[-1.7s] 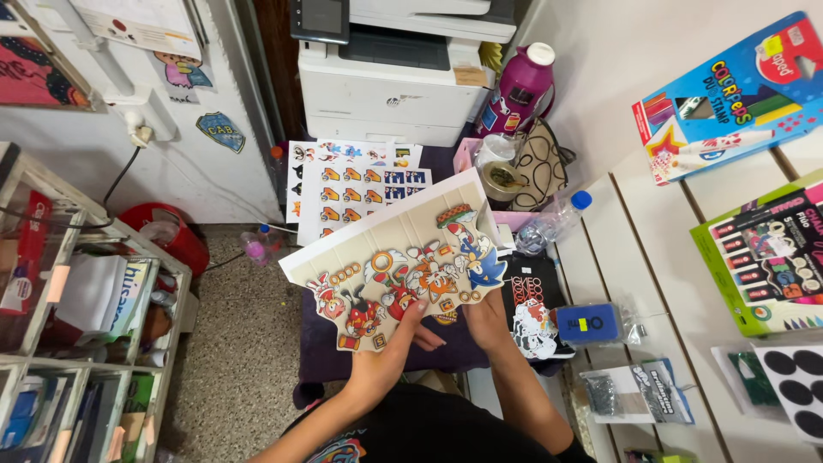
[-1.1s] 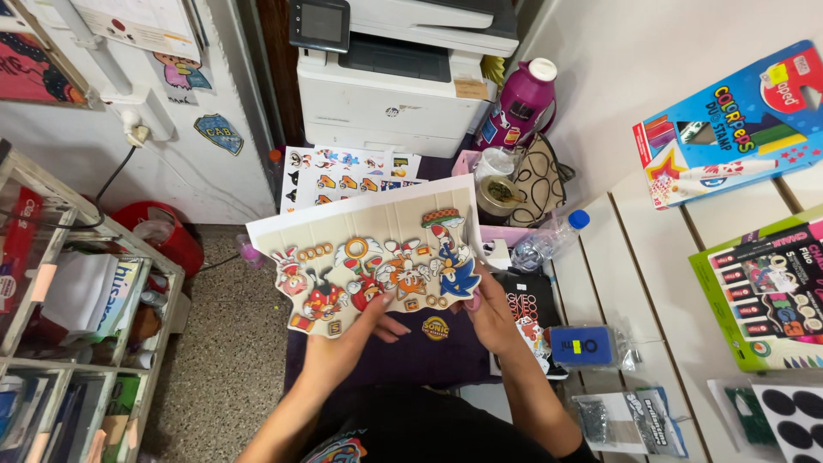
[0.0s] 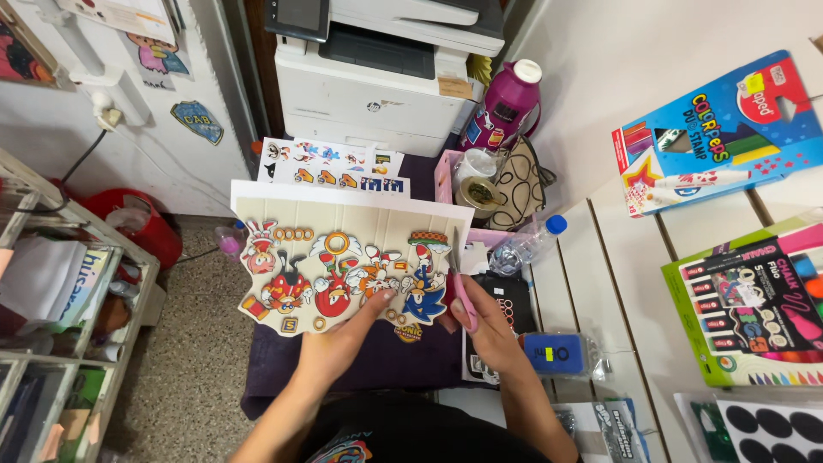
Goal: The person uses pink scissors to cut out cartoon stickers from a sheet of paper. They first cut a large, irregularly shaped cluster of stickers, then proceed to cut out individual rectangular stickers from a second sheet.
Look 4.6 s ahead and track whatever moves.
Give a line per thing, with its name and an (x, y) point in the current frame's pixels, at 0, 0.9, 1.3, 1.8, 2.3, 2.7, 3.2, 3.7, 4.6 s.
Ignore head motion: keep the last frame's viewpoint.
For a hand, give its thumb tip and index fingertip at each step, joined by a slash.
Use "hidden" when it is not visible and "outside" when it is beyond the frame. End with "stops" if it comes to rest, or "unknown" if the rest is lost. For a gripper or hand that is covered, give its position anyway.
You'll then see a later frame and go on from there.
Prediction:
Sonic character sticker sheet: (350, 261) (339, 242) (328, 251) (324, 245) (307, 218) (304, 198) (332, 166) (351, 169) (383, 187)
pink scissors: (460, 296) (456, 286) (442, 292) (438, 288) (452, 283) (441, 288) (421, 288) (428, 300) (423, 304)
left hand: (387, 296)/(378, 267) (382, 283)/(356, 255) (375, 294)/(353, 266) (378, 285)/(344, 254) (336, 267)/(325, 240) (315, 269)/(322, 232) (347, 249)/(315, 191) (355, 253)/(330, 187) (358, 264)/(333, 197)
right hand: (455, 305)/(435, 302) (455, 300)/(434, 291) (439, 304)/(419, 300) (432, 297)/(414, 299) (448, 300)/(427, 285) (438, 305)/(421, 295) (421, 304)/(399, 295) (422, 316)/(407, 305) (418, 315)/(402, 301)

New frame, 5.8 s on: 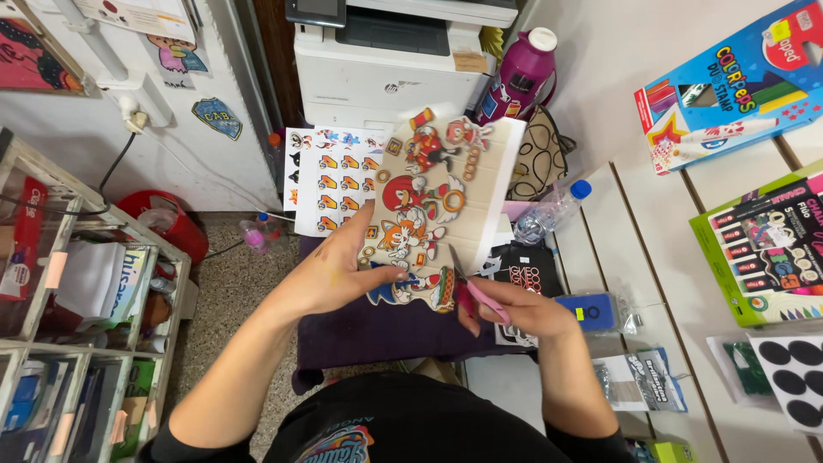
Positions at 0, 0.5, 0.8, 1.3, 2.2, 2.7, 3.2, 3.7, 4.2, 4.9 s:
Sonic character sticker sheet: (431, 206) (441, 202) (440, 205) (437, 207) (424, 191) (418, 193) (425, 205) (407, 230) (414, 236) (418, 238)
pink scissors: (471, 291) (479, 288) (476, 291) (472, 293) (478, 281) (477, 285) (484, 297) (490, 309) (494, 307) hidden
left hand: (412, 273)/(397, 193) (421, 270)/(397, 191) (416, 270)/(397, 187) (410, 274)/(393, 192) (417, 270)/(410, 193) (419, 274)/(403, 196) (424, 285)/(402, 202) (414, 244)/(403, 225) (422, 245)/(417, 225) (434, 250)/(429, 233)
right hand: (479, 307)/(455, 310) (486, 303)/(462, 310) (485, 305)/(468, 317) (478, 307)/(446, 304) (476, 296)/(444, 293) (468, 296)/(443, 291) (474, 302)/(443, 291) (480, 304)/(444, 296) (486, 306)/(447, 289) (473, 302)/(461, 306)

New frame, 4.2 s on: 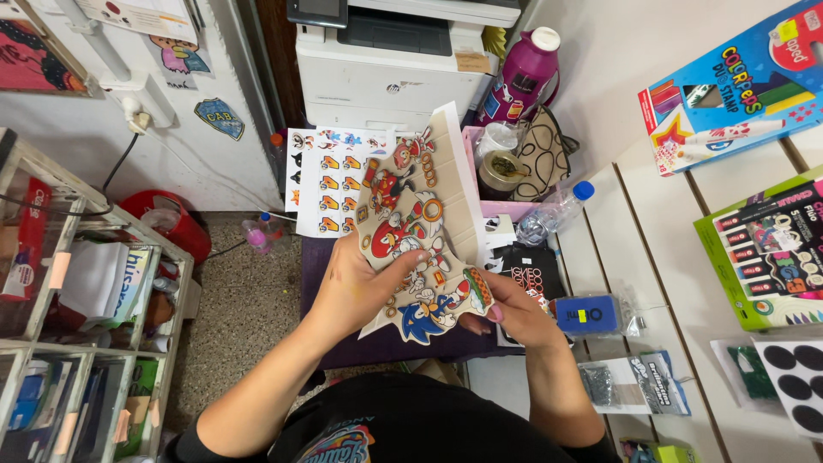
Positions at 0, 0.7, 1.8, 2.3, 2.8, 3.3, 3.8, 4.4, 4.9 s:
Sonic character sticker sheet: (414, 238) (419, 240) (410, 254) (410, 256) (415, 254) (437, 260) (429, 267) (432, 278) (436, 280)
pink scissors: (495, 310) hidden hidden hidden hidden hidden (473, 274) (483, 285) (484, 286)
left hand: (422, 248)/(418, 228) (434, 252)/(429, 236) (420, 244)/(404, 226) (423, 245)/(408, 232) (422, 243)/(406, 233) (439, 247)/(421, 239) (439, 251)/(430, 232) (443, 261)/(436, 241) (453, 266)/(439, 255)
right hand: (487, 309)/(448, 291) (474, 304)/(462, 308) (469, 303)/(435, 283) (462, 312)/(446, 285) (457, 307)/(435, 277) (455, 310)/(443, 262) (487, 305)/(452, 278) (485, 301)/(463, 301) (482, 302)/(467, 309)

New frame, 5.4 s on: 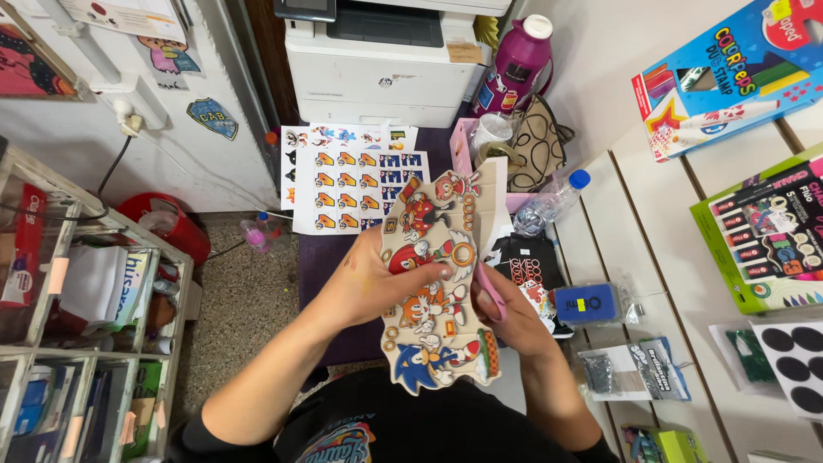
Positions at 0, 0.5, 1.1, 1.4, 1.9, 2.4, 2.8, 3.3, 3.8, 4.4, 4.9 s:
Sonic character sticker sheet: (437, 277) (463, 270) (467, 270) (473, 280) (465, 292) (441, 304) (433, 316) (425, 321) (463, 314) (463, 321) (468, 305)
left hand: (447, 265)/(440, 247) (446, 276)/(438, 236) (440, 260)/(421, 207) (443, 272)/(429, 217) (434, 279)/(425, 221) (417, 281)/(418, 221) (411, 290)/(424, 230) (404, 292)/(423, 243) (438, 293)/(443, 239) (436, 298)/(444, 248) (444, 286)/(440, 230)
right hand: (472, 286)/(451, 291) (489, 287)/(469, 257) (486, 349)/(467, 324) (492, 292)/(469, 272) (486, 288)/(463, 275) (486, 290)/(453, 280) (480, 299)/(461, 292) (474, 293)/(461, 300) (488, 299)/(462, 263) (498, 302)/(460, 262) (505, 300)/(467, 265)

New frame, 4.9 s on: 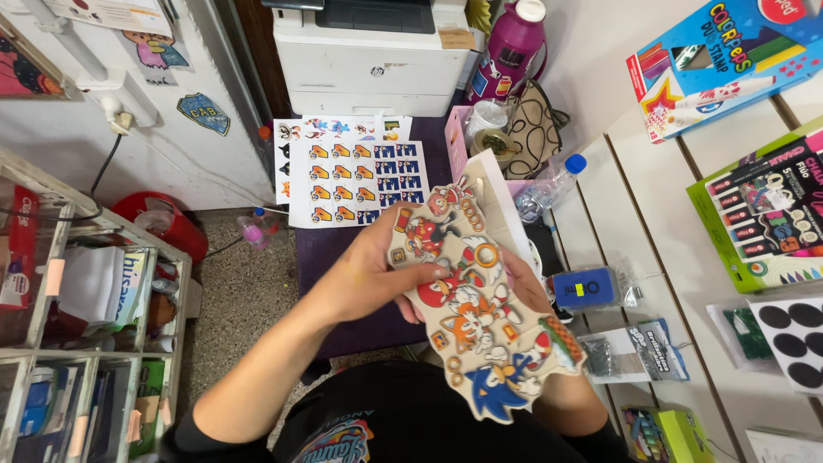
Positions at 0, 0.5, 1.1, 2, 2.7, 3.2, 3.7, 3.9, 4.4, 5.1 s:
Sonic character sticker sheet: (467, 293) (465, 303) (437, 315) (433, 325) (410, 303) (392, 271) (330, 248) (323, 245) (307, 268) (352, 255)
pink scissors: hidden hidden (489, 255) (487, 259) (481, 247) (458, 225) (400, 225) (387, 219) (412, 201) (448, 226)
paper border offcut: hidden hidden hidden hidden hidden hidden hidden (365, 252) (377, 298) (377, 298)
left hand: (442, 274)/(437, 219) (441, 282)/(443, 227) (420, 291)/(434, 234) (416, 295)/(440, 245) (397, 270)/(422, 225) (376, 243)/(399, 201) (319, 228)/(352, 189) (320, 224)/(340, 196) (321, 242)/(345, 208) (338, 202)/(357, 169)
right hand: (503, 287)/(464, 254) (507, 278)/(478, 236) (491, 275)/(471, 278) (488, 276)/(468, 275) (480, 263)/(459, 266) (456, 234)/(434, 238) (397, 235)/(384, 243) (386, 227)/(381, 241) (398, 209)/(400, 200) (430, 230)/(439, 214)

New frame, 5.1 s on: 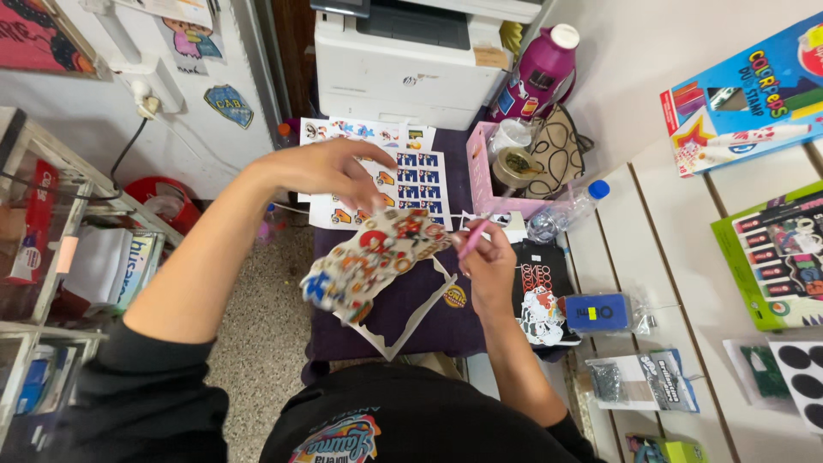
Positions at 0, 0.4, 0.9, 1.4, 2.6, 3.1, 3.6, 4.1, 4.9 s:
Sonic character sticker sheet: (375, 257) (417, 212) (399, 222) (379, 219) (348, 213) (368, 240) (366, 240) (363, 240) (349, 248)
pink scissors: (473, 237) (511, 235) (485, 260) (451, 313) (574, 245) (595, 221) (547, 223) (525, 219) (463, 216)
paper border offcut: (409, 309) (409, 309) (409, 309) (409, 309) (526, 247) (517, 223) (496, 197) (487, 216) (493, 220)
left hand: (377, 204)/(393, 173) (363, 255)/(365, 243) (348, 252)/(348, 238) (323, 250)/(322, 237) (299, 249)/(299, 235) (330, 274)/(327, 262) (328, 284)/(321, 273) (327, 283)/(322, 275) (315, 292)/(310, 283)
right hand: (455, 239)/(465, 224) (489, 232)/(497, 227) (468, 255)/(474, 252) (434, 313)/(470, 309) (538, 236)/(564, 229) (574, 211)/(584, 208) (535, 224)/(548, 223) (513, 214)/(540, 201) (453, 227)/(462, 208)

